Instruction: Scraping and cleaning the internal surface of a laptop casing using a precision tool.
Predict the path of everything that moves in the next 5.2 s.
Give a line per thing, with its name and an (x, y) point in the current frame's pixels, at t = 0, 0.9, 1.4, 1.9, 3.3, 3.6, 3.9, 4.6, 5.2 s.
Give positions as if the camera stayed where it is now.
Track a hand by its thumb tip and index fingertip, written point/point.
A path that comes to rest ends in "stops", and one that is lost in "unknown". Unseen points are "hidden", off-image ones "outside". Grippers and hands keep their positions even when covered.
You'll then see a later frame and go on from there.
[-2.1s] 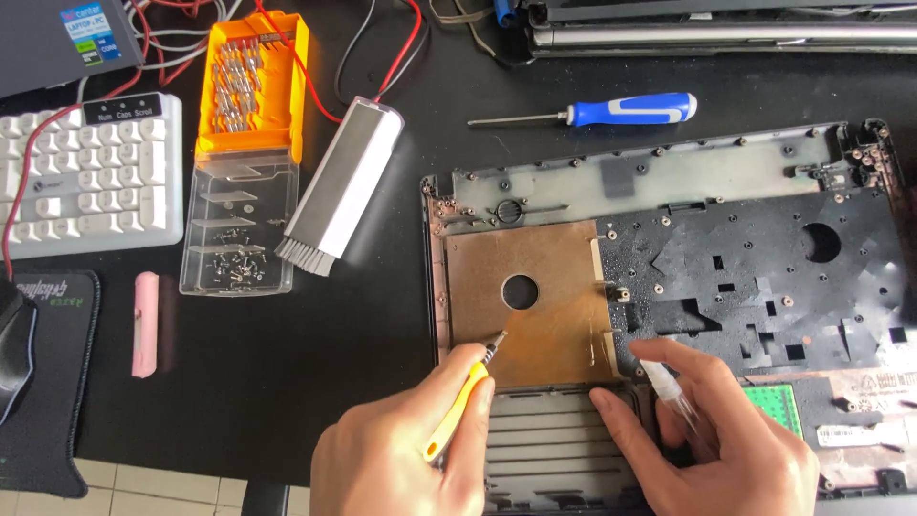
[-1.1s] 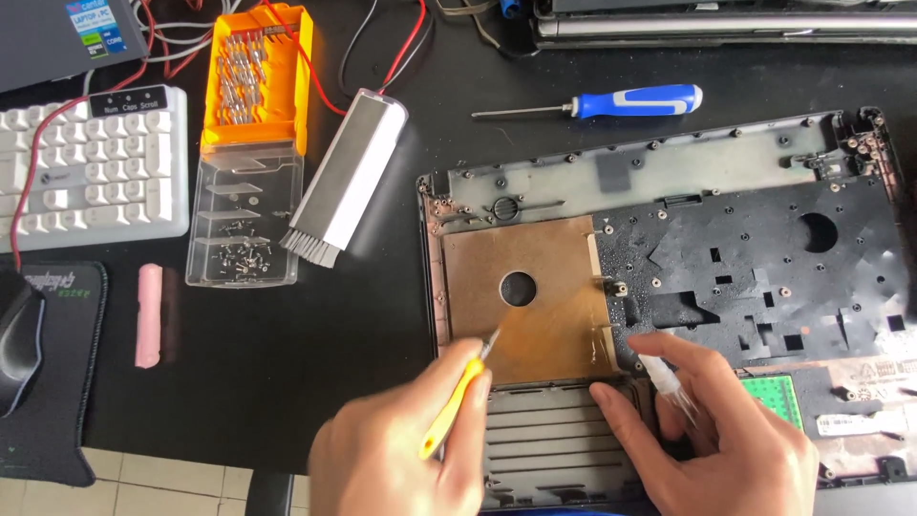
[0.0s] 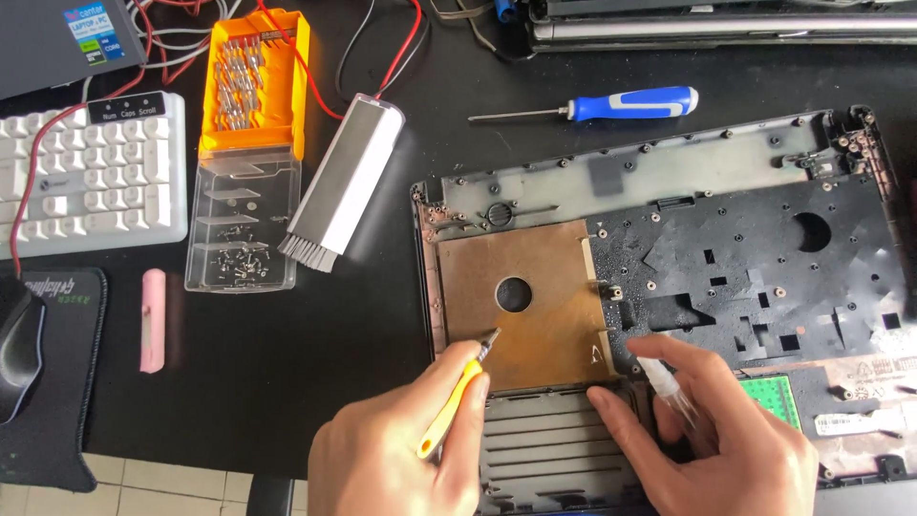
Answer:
yellow and black precision screwdriver: (457, 396) (460, 377) (444, 400) (458, 374) (456, 389) (443, 409) (445, 397) (449, 390) (462, 363)
left hand: (476, 387)/(480, 363) (476, 370)/(483, 347) (462, 394)/(468, 376) (477, 362)/(482, 345) (476, 375)/(480, 356) (460, 397)/(465, 374) (465, 389)/(470, 362) (467, 382)/(469, 358) (479, 351)/(490, 337)

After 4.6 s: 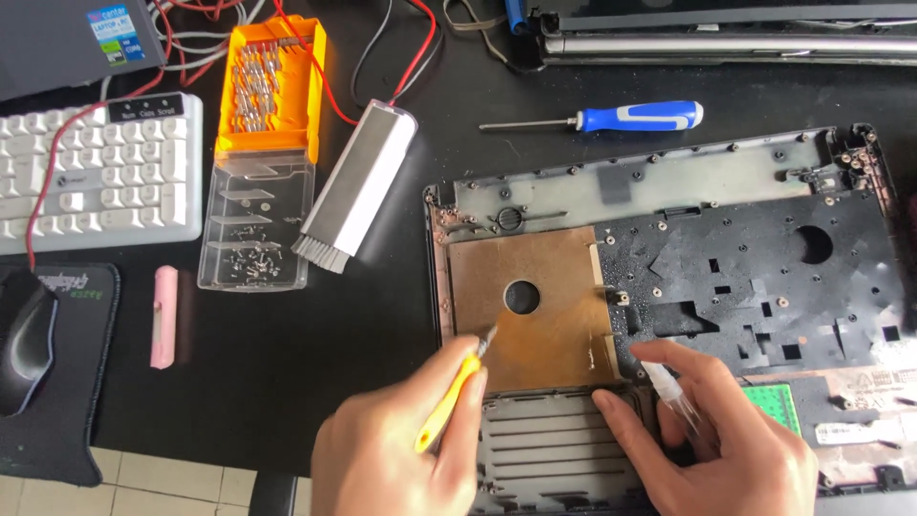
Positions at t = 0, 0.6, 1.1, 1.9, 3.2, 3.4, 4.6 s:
yellow and black precision screwdriver: (456, 390) (470, 363) (441, 363) (367, 342) (356, 349) stops
small clear spray bottle: (678, 404) (679, 404) (682, 401) (692, 370) (524, 348) (514, 361) (641, 296)
left hand: (474, 382)/(477, 359) (486, 352)/(497, 338) (460, 359)/(457, 317) (382, 333)/(381, 331) stops
right hand: (607, 389)/(636, 359) (605, 390)/(638, 359) (604, 389)/(641, 358) (655, 349)/(629, 333) (504, 354)/(484, 328) (502, 371)/(468, 338) (683, 289)/(618, 272)

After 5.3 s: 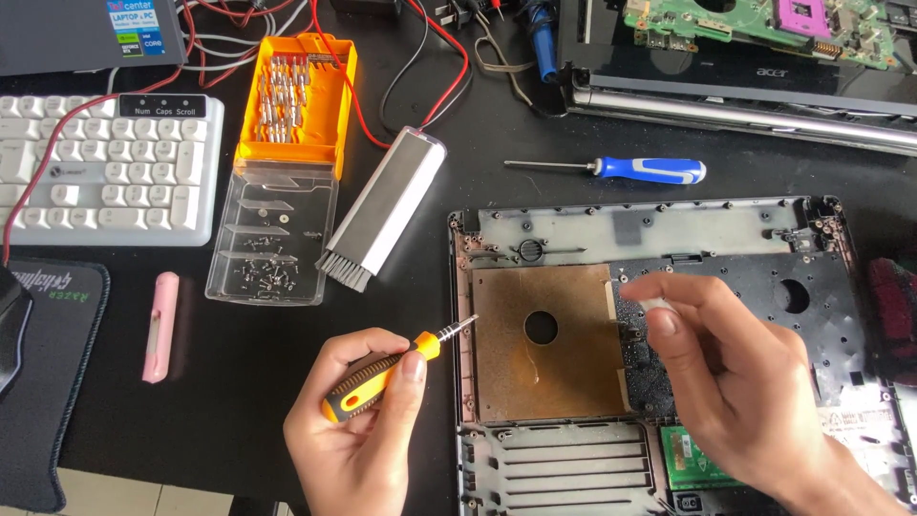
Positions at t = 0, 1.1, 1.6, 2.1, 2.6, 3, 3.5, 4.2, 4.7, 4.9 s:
yellow and black precision screwdriver: (393, 370) (381, 369) (384, 367) (384, 369) (389, 368) (388, 366) (392, 363) (520, 447) (642, 453) (655, 417)
small clear spray bottle: (662, 315) (543, 355) (653, 367) (719, 348) (806, 344) (758, 218) (746, 216) stops
left hand: (415, 361)/(411, 357) (403, 359)/(401, 356) (404, 360)/(401, 356) (403, 359)/(400, 356) (407, 356)/(404, 353) (405, 353)/(400, 353) (411, 353)/(405, 352) (521, 476)/(518, 460) (622, 489)/(565, 479) (503, 393)/(522, 360)
right hand: (663, 317)/(635, 297) (533, 358)/(504, 345) (648, 371)/(610, 355) (730, 363)/(692, 323) (784, 355)/(784, 301) (734, 233)/(741, 198) (729, 247)/(761, 185) (735, 407)/(645, 378) unknown

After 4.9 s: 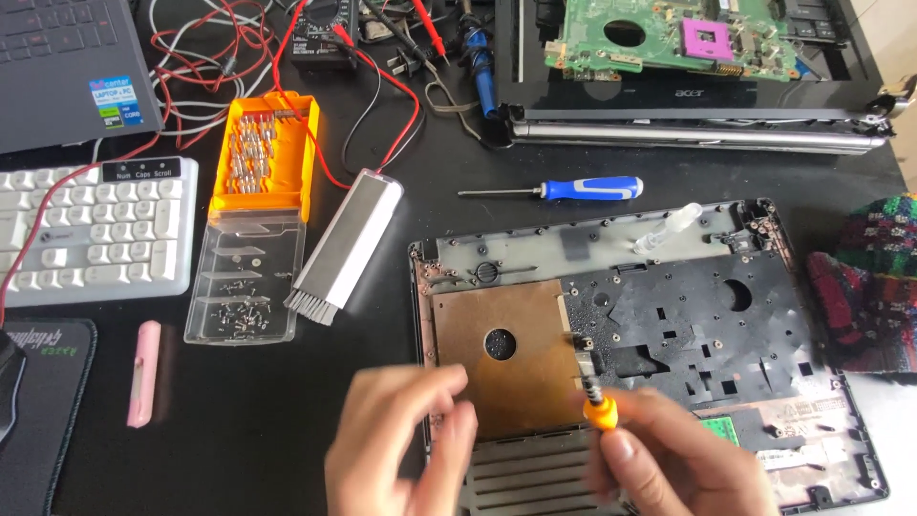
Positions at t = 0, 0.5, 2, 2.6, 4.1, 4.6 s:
yellow and black precision screwdriver: (608, 427) (599, 418) (572, 437) (568, 415) (566, 417) (566, 430)
left hand: (455, 415)/(469, 382) (529, 482)/(416, 313) (528, 456)/(427, 335) (527, 454)/(426, 333) (527, 452)/(426, 332) (525, 459)/(419, 341)
right hand: (604, 440)/(578, 400) (579, 407)/(580, 397) (561, 437)/(539, 388) (562, 414)/(544, 366) (559, 418)/(541, 370) (552, 427)/(544, 375)

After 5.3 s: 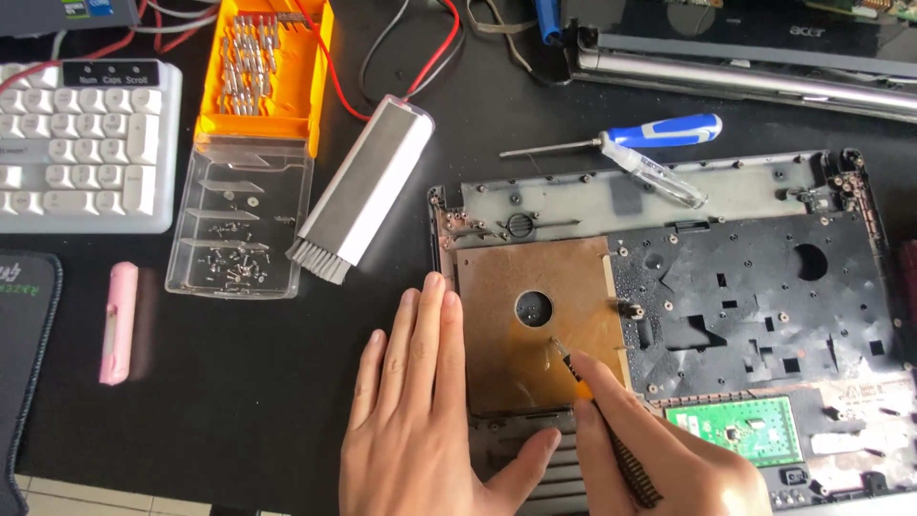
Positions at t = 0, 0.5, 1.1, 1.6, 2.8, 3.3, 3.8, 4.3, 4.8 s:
yellow and black precision screwdriver: (602, 419) (596, 410) (602, 409) (544, 437) (472, 430) (466, 426) (477, 422) (480, 427) (491, 413)
black laptop casing with copper plate: (681, 338) (681, 338) (681, 338) (681, 338) (668, 389) stops
left hand: (562, 429)/(451, 292) (560, 428)/(452, 293) (559, 437)/(441, 298) (541, 435)/(559, 446) (499, 425)/(498, 387) (508, 402)/(507, 385) (515, 391)/(515, 386) (518, 400)/(521, 388) (529, 393)/(528, 382)
right hand: (588, 409)/(574, 363) (584, 401)/(574, 348) (592, 414)/(588, 346) unknown

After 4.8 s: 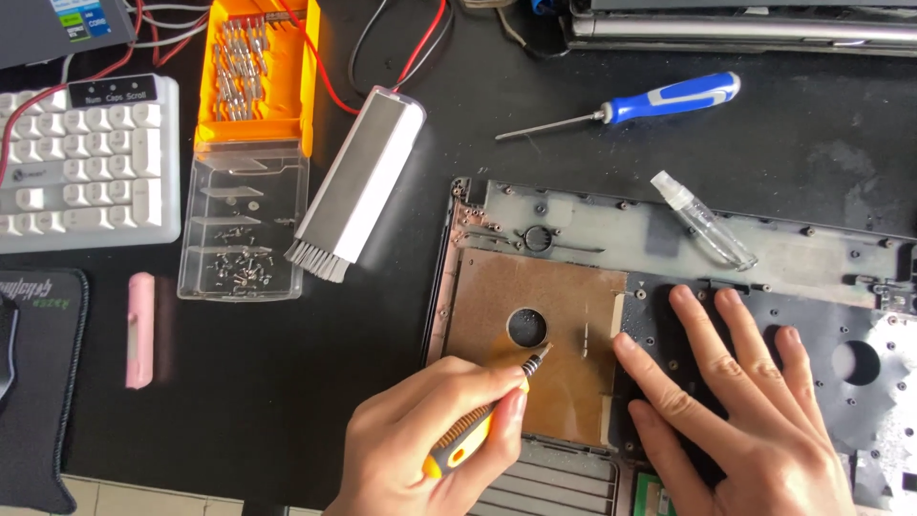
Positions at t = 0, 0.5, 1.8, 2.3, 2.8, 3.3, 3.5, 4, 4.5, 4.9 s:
yellow and black precision screwdriver: (480, 421) (464, 433) (479, 422) (473, 434) (472, 429) (458, 432) (460, 436) (466, 425) (466, 431) (475, 422)
left hand: (521, 400)/(519, 389) (503, 412)/(501, 402) (519, 404)/(522, 391) (514, 409)/(517, 393) (512, 411)/(512, 399) (501, 412)/(503, 404) (505, 414)/(508, 405) (507, 407)/(507, 396) (509, 407)/(508, 396) (514, 402)/(513, 392)

